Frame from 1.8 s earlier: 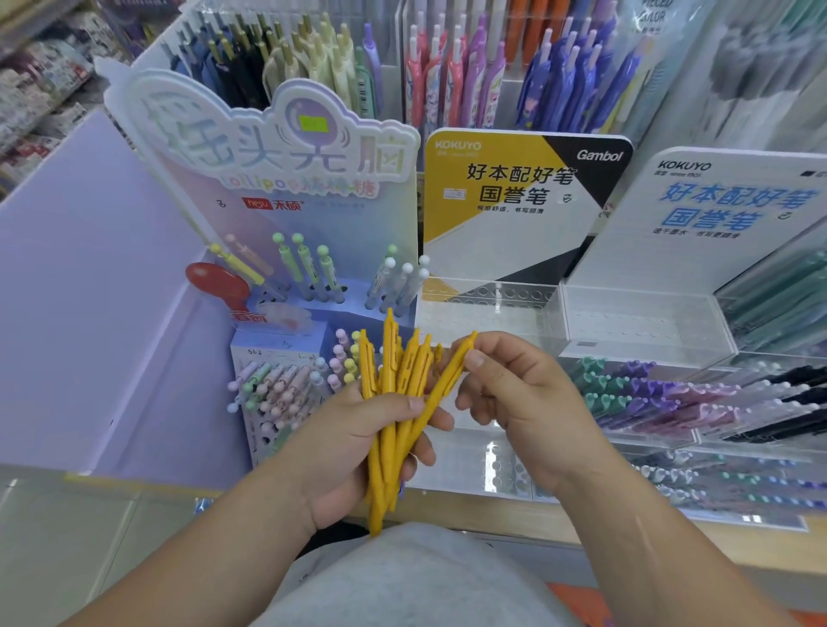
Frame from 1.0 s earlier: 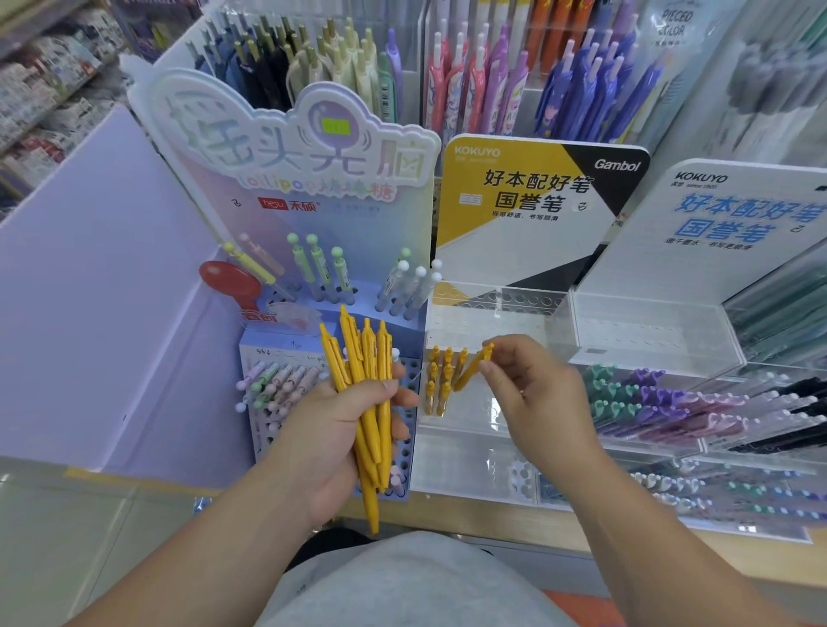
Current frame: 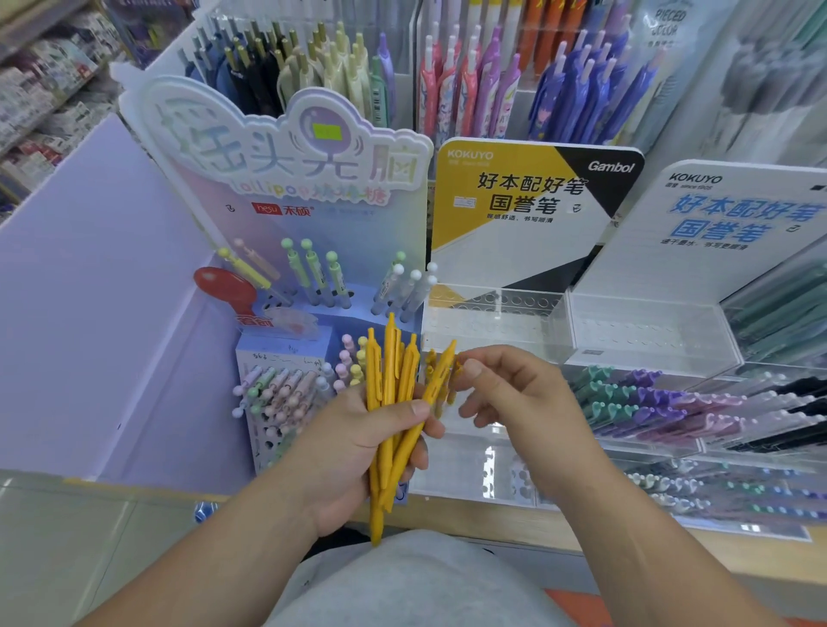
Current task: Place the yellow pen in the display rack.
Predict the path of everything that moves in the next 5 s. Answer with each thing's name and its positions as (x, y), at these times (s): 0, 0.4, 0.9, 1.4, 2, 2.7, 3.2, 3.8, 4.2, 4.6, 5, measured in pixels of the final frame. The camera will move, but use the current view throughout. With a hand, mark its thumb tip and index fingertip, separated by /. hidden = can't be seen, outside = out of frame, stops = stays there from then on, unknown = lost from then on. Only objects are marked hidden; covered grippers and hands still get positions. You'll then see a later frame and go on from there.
bunch of yellow pens: (386, 411) (400, 416) (373, 421) (372, 415) (374, 411) (411, 424) (384, 421) (374, 417) (368, 416) stops
yellow pen: (424, 411) (460, 406) (483, 374) (459, 394) (454, 401) stops
yellow pen: hidden hidden hidden hidden hidden (451, 422) (522, 348) (484, 351) (483, 354) (481, 355) (470, 362)
left hand: (431, 408)/(442, 399) (442, 396)/(445, 399) (405, 389)/(408, 392) (392, 390)/(412, 381) (394, 390)/(416, 379) (454, 412)/(464, 426) (425, 391)/(433, 391) (411, 384)/(424, 385) (391, 382)/(418, 383) (383, 378)/(418, 383) (382, 382)/(416, 384)
right hand: (468, 368)/(462, 367) (498, 363)/(485, 361) (495, 363)/(499, 354) (463, 393)/(458, 374) (454, 405)/(456, 389) (474, 392)/(466, 381) (548, 329)/(550, 319) (488, 342)/(485, 328) (489, 353)/(488, 334) (486, 348)/(487, 329) (468, 367)/(469, 350)

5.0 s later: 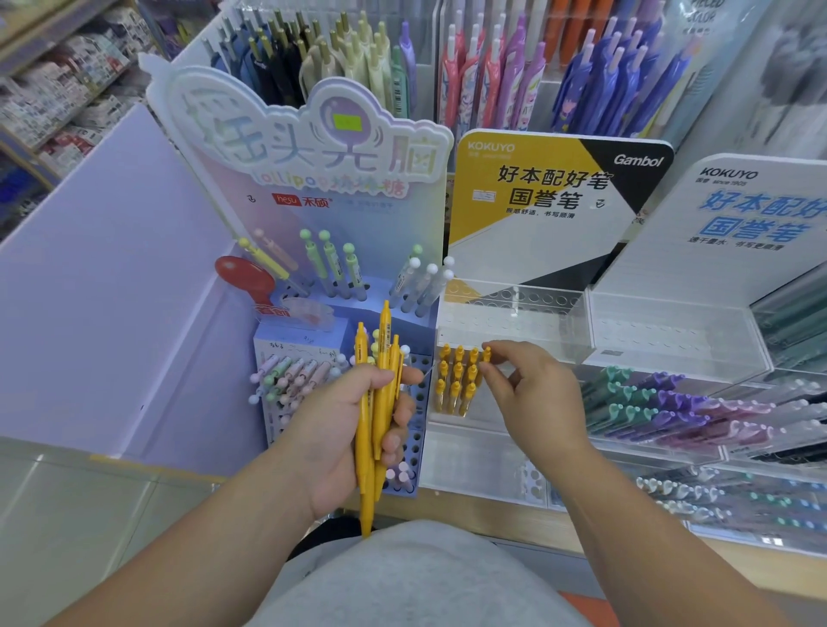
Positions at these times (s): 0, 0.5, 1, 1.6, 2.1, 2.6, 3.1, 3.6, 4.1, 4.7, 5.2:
bunch of yellow pens: (376, 411) (407, 414) (419, 421) (391, 426) (388, 431) (399, 447) (397, 435) (379, 439) (376, 428) (382, 425) (432, 429)
yellow pen: hidden (430, 404) (507, 387) (496, 375) (483, 381) stops
yellow pen: hidden hidden (437, 392) (409, 390) (410, 394) (456, 412) (475, 401) (551, 359) (496, 391) (480, 398) hidden
left hand: (395, 375)/(430, 379) (440, 385)/(448, 399) (452, 383)/(470, 392) (414, 393)/(440, 397) (415, 398)/(441, 400) (446, 413)/(450, 412) (458, 427)/(444, 412) (413, 390)/(437, 407) (397, 383)/(416, 405) (401, 384)/(407, 391) (457, 386)/(478, 396)
right hand: (482, 363)/(484, 346) (485, 359)/(484, 351) (551, 343)/(545, 346) (503, 369)/(508, 358) (480, 382)/(485, 373) (500, 368)/(492, 363) (499, 383)/(500, 384) (587, 339)/(591, 323) (504, 388)/(502, 363) (479, 403)/(480, 382) (501, 388)/(497, 368)

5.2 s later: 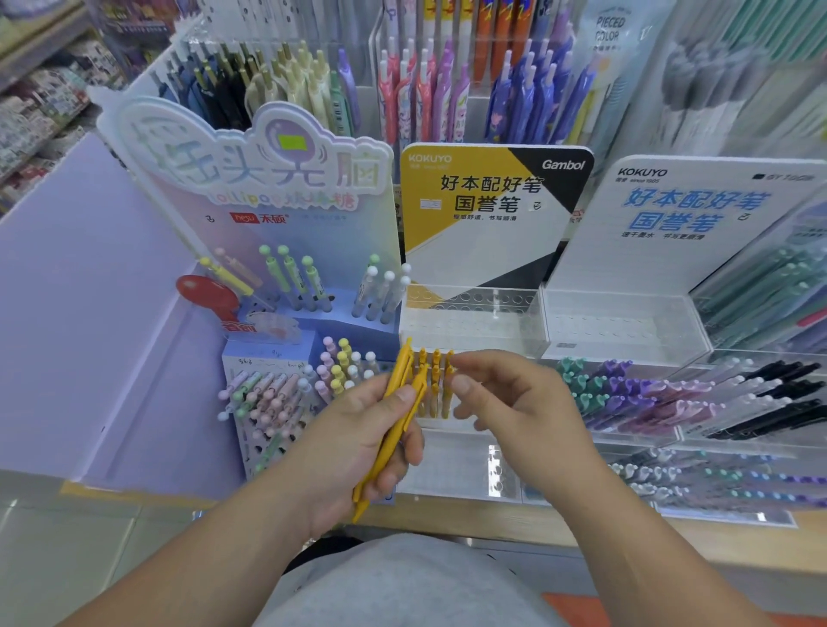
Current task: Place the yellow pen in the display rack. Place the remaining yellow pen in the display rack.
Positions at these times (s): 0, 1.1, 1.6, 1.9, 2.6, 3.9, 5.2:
yellow pen: (399, 424) (480, 352) (469, 354) (462, 365) (465, 358) (465, 358) hidden
yellow pen: (392, 401) (371, 424) (363, 418) (363, 417) (449, 395) (461, 382) hidden
left hand: (413, 384)/(434, 392) (379, 385)/(405, 414) (371, 380)/(397, 402) (371, 379)/(397, 403) (449, 414)/(437, 413) (410, 375)/(419, 351) outside
right hand: (456, 383)/(451, 364) (487, 340)/(486, 332) (476, 345)/(477, 333) (465, 364)/(466, 355) (464, 380)/(464, 382) (463, 385)/(458, 367) outside

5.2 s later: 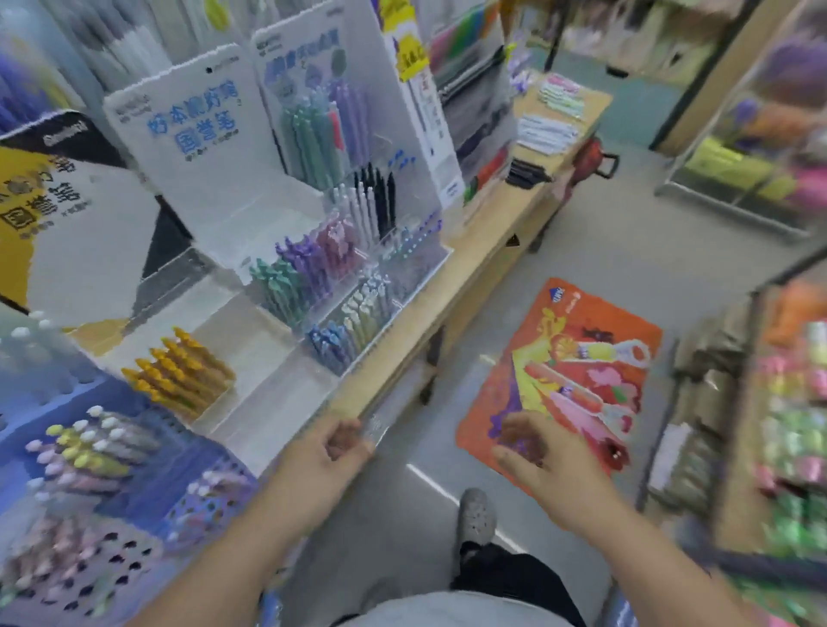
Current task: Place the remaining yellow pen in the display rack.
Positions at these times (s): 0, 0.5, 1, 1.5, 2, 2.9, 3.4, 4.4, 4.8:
yellow pen: hidden hidden hidden hidden hidden hidden hidden (481, 108) (440, 109)
left hand: (369, 446)/(370, 432) (599, 315)/(593, 312) (652, 217)/(650, 218) (672, 84)/(665, 90) (592, 91)/(587, 92) (480, 124)/(472, 137) (461, 120)/(463, 127) (471, 121)/(470, 119) (478, 124)/(476, 121)
right hand: (492, 454)/(497, 431) (714, 356)/(715, 349) (754, 217)/(756, 214) (735, 137)/(736, 135) (628, 73)/(629, 69) (482, 95)/(480, 104) (462, 122)/(464, 121) (465, 104)/(461, 108) (440, 114)/(444, 114)

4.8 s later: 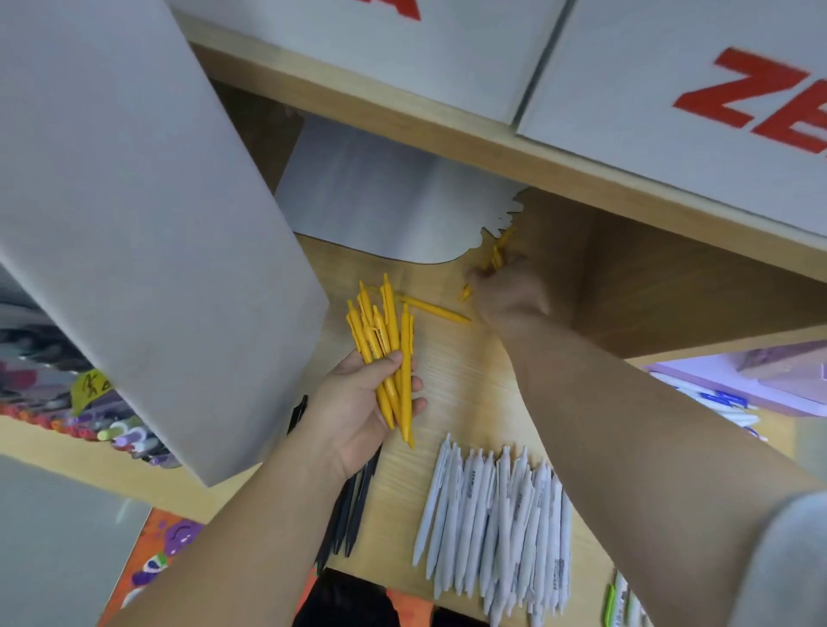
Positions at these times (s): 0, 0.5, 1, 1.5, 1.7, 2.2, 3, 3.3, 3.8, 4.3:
bunch of yellow pens: (385, 356) (365, 376) (378, 379) (409, 524) outside outside outside outside outside outside
yellow pen: (496, 259) (437, 300) (475, 333) (599, 535) (518, 588) outside outside outside outside outside
yellow pen: hidden (453, 304) (513, 361) (648, 613) outside outside outside outside outside outside
left hand: (404, 356)/(410, 348) (384, 373)/(389, 363) (403, 381)/(403, 372) (460, 561)/(467, 519) outside outside outside unknown
right hand: (471, 261)/(503, 270) (441, 322)/(451, 318) (488, 366)/(516, 390) (611, 585)/(614, 618) outside outside outside outside outside outside

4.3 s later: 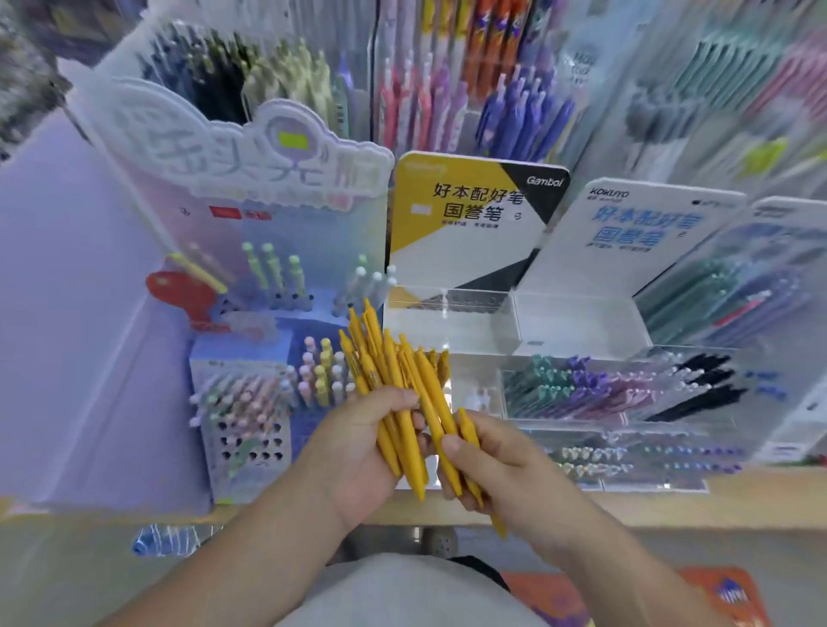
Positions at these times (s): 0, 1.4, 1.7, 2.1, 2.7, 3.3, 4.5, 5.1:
bunch of yellow pens: (385, 394) (349, 374) (341, 377) (342, 380) (339, 381) (346, 393) (366, 373) (370, 371)
yellow pen: (432, 407) (482, 380) (461, 384) (455, 382) (446, 389) (441, 397) (447, 386) (447, 386)
yellow pen: (478, 465) (519, 371) (496, 377) (493, 375) (480, 386) (488, 383) (469, 346) (470, 360)
left hand: (426, 402)/(432, 390) (378, 361)/(393, 359) (371, 364)/(390, 363) (369, 366)/(387, 362) (367, 368)/(387, 365) (377, 380)/(395, 378) (390, 360)/(411, 359) (395, 357)/(414, 356)
right hand: (438, 433)/(425, 449) (491, 374)/(481, 365) (468, 380)/(462, 356) (464, 380)/(467, 356) (455, 392)/(452, 369) (450, 389)/(464, 371) (484, 343)/(483, 336) (481, 357)/(488, 352)

